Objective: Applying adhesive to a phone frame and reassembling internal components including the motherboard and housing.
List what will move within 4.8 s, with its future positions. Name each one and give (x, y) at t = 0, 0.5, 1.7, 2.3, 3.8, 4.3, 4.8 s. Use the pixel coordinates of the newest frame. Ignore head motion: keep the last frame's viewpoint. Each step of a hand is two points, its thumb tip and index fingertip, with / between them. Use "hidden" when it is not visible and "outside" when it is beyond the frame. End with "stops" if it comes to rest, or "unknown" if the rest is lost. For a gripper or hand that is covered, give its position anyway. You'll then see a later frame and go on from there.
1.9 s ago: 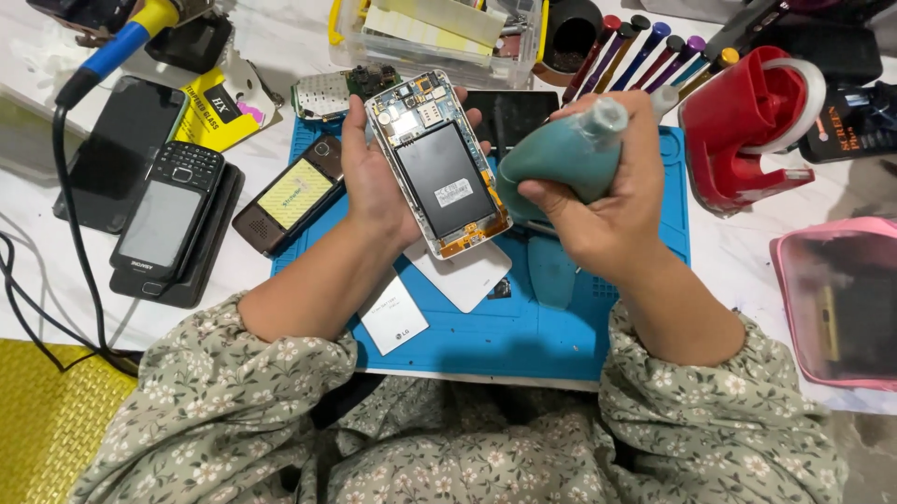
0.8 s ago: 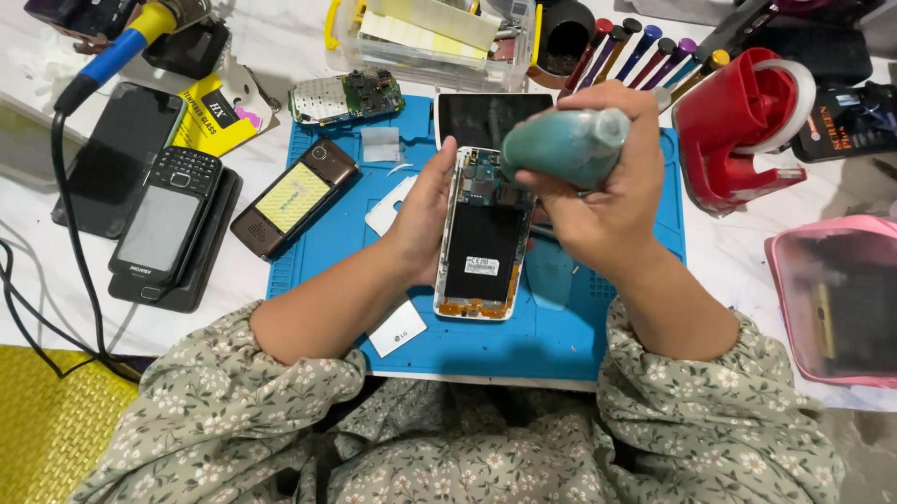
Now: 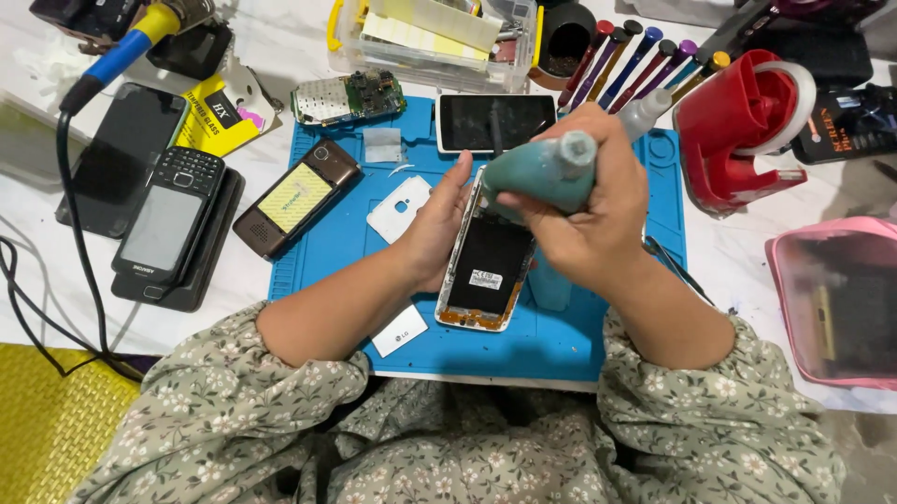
opened white-rimmed smartphone: (489, 252) (483, 226) (485, 239) (477, 211) (526, 186) (526, 179) (523, 188)
teal rubber air blower: (540, 171) (624, 150) (569, 179) (733, 117) (689, 183) stops
left hand: (470, 155)/(526, 195) (441, 132)/(528, 161) (457, 146)/(484, 147) (428, 117)/(523, 147) (474, 139)/(488, 99) (467, 143)/(477, 91) (476, 148)/(485, 105)
right hand: (503, 190)/(548, 150) (561, 169)/(634, 111) (513, 201)/(561, 145) (669, 142)/(774, 58) (546, 223)/(577, 247) (546, 211)/(577, 243) (548, 220)/(571, 235)

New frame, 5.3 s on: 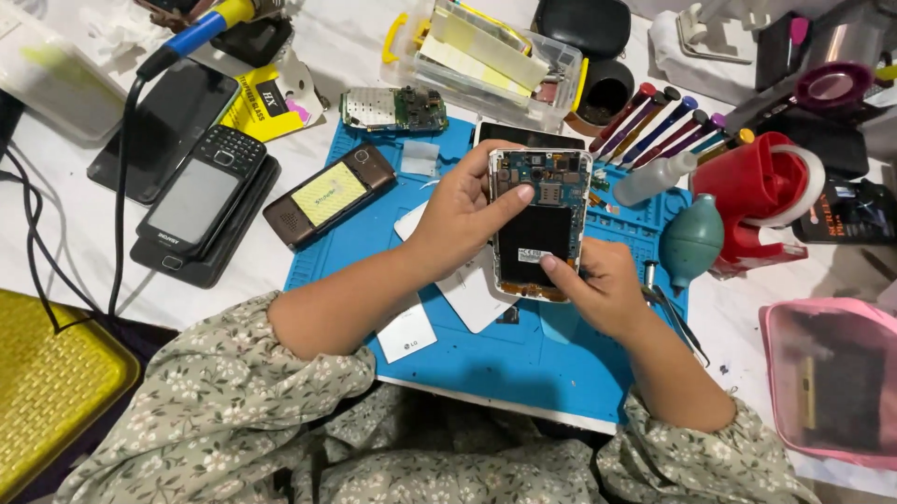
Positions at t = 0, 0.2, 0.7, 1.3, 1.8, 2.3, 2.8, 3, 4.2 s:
opened white-rimmed smartphone: (538, 224) (540, 224) (534, 230) (500, 144) (463, 127) (484, 140) (471, 132) (472, 131) (514, 142)
short black speaker cover: hidden hidden hidden hidden hidden (546, 252) (544, 210) (544, 220) (535, 224)
left hand: (525, 189)/(530, 145) (512, 167)/(530, 148) (514, 178)/(526, 173) (467, 136)/(527, 117) (418, 111)/(489, 98) (451, 134)/(508, 123) (425, 118)/(482, 104) (426, 117)/(484, 102) (521, 230)/(501, 125)
right hand: (545, 250)/(563, 284) (543, 249)/(567, 284) (539, 258)/(553, 286) (531, 255)/(534, 254) (496, 262)/(488, 233) (530, 241)/(530, 237) (582, 211)/(582, 203) (572, 216)/(585, 192) (557, 226)/(568, 210)

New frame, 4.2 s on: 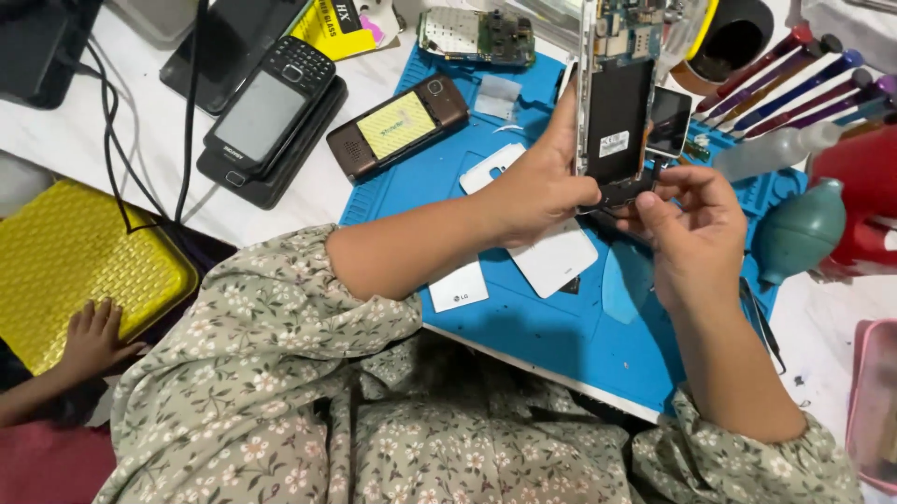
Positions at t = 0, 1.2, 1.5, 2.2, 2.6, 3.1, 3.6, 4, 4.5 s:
opened white-rimmed smartphone: (618, 91) (612, 101) (620, 108) (620, 115) (617, 124) (607, 89) (623, 98) (634, 136) (650, 134)
short black speaker cover: (621, 192) (607, 202) (610, 209) (616, 205) (607, 213) (617, 183) (634, 188) (635, 215) (635, 220)
left hand: (606, 196)/(604, 69) (595, 194)/(598, 74) (602, 196)/(609, 80) (609, 192)/(597, 86) (608, 196)/(590, 91) (591, 173)/(586, 67) (629, 182)/(609, 88) (641, 207)/(616, 131) (638, 221)/(623, 150)
right hand: (646, 197)/(663, 181) (656, 197)/(675, 174) (653, 199)/(652, 178) (658, 195)/(651, 191) (622, 219)/(629, 204) (610, 242)/(600, 250) (714, 199)/(683, 231) (669, 209)/(669, 248) (657, 215)/(668, 248)

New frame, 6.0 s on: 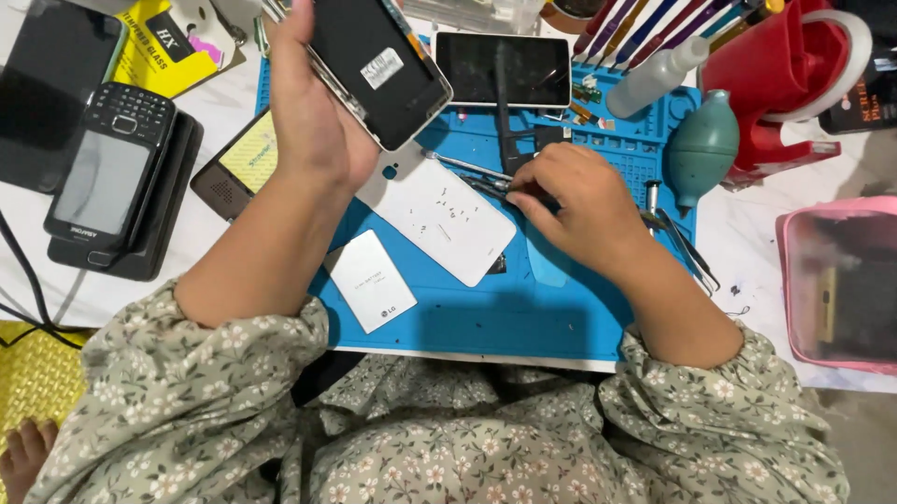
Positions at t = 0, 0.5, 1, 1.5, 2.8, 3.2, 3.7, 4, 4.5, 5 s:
opened white-rimmed smartphone: (362, 49) (352, 58) (369, 71) (430, 98) (530, 234) (530, 229) (532, 234) (545, 220) (524, 231) (521, 246)
short black speaker cover: (415, 115) (402, 126) (402, 140) (445, 183) (481, 297) (488, 290) (492, 293) (502, 285) (478, 297) (481, 316)
black motherboard cover with camera lens: (535, 143) (535, 143) (535, 143) (545, 149) (556, 189) (551, 185) (547, 186) (551, 176) (548, 183) (546, 193)
left hand: (304, 6)/outside (232, 19)/outside (245, 16)/outside (368, 44)/(457, 26) (526, 171)/(555, 238) (519, 162)/(556, 222) (536, 186)/(551, 172) (521, 177)/(541, 169) (523, 180)/(541, 191) (513, 165)/(537, 206)
right hand: (510, 198)/(516, 187) (505, 200)/(506, 198) (612, 133)/(618, 124) (562, 166)/(583, 154) (562, 162)/(556, 141) (561, 157)/(559, 138) (546, 164)/(546, 139) (566, 166)/(588, 125) (543, 193)/(536, 217) (562, 184)/(552, 229)

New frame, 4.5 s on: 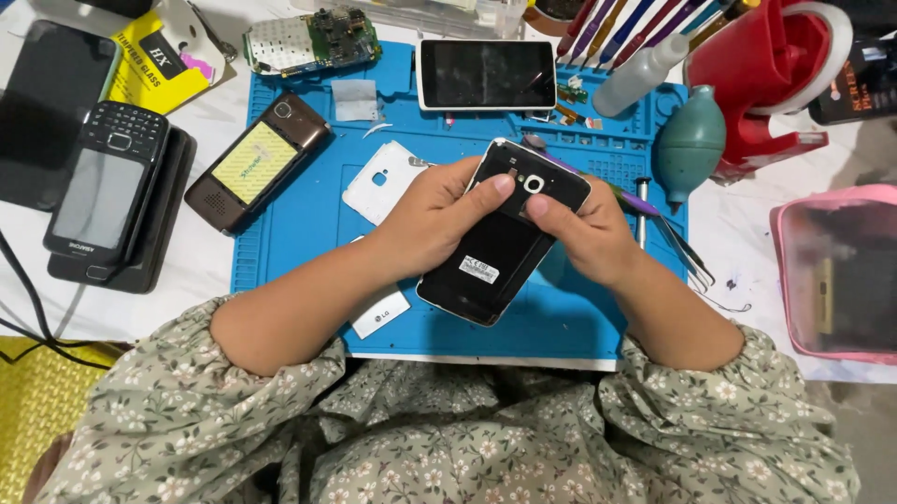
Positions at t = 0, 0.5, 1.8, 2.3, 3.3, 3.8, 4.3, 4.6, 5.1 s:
opened white-rimmed smartphone: (503, 232) (501, 247) (472, 190) (514, 206) (584, 234) (575, 243) (591, 237) stops
short black speaker cover: (460, 298) (464, 318) (460, 278) (516, 287) (604, 301) (585, 305) stops
black motherboard cover with camera lens: (533, 185) (532, 195) (479, 123) (515, 146) (573, 183) (571, 193) (577, 192) stops
yellow and silver glue tube: hidden hidden hidden hidden hidden hidden (675, 215) (727, 154) (731, 150)
thin black plastic strip: (487, 196) (487, 196) (487, 196) (487, 196) (487, 196) (487, 196) (487, 196) (487, 196) (517, 186)
left hand: (505, 183)/(524, 193) (495, 168)/(521, 208) (417, 110)/(472, 123) (485, 157)/(505, 167) unknown
right hand: (527, 195)/(522, 219) (546, 186)/(539, 230) (497, 239)/(523, 273) (537, 182)/(545, 145) (578, 242)/(596, 191) (586, 227)/(620, 199) (622, 251)/(628, 155) (797, 162)/(701, 104) (772, 134)/(730, 106)

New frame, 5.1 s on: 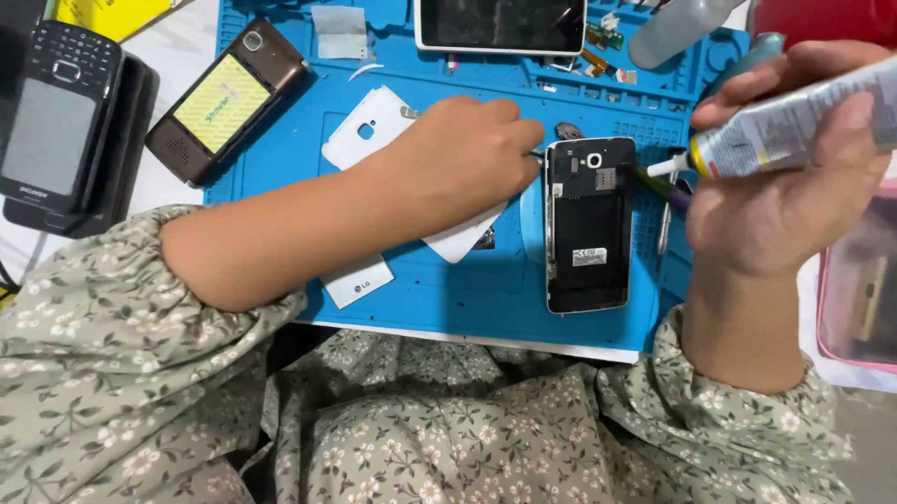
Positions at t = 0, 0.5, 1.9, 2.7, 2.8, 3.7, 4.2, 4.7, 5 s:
yellow and silver glue tube: (792, 126) (794, 130) (663, 141) (653, 156) (637, 163) (583, 174) (575, 180) stops
thin black plastic strip: (521, 153) (561, 142) (579, 173) (570, 201) (565, 200) hidden hidden hidden hidden
left hand: (498, 160)/(489, 181) (545, 138)/(548, 155) (599, 158)/(598, 137) (553, 237)/(547, 215) (538, 220)/(538, 195) (568, 244)/(530, 249) (567, 249)/(533, 259) (558, 239)/(534, 254) (554, 243)/(540, 254)
right hand: (857, 107)/(800, 64) (800, 112)/(761, 89) (585, 204)/(597, 172) (599, 193)/(599, 184) (596, 194)/(597, 178) (573, 196)/(621, 213) (568, 198)/(582, 205) (574, 200)/(601, 210) (577, 205)/(570, 179)

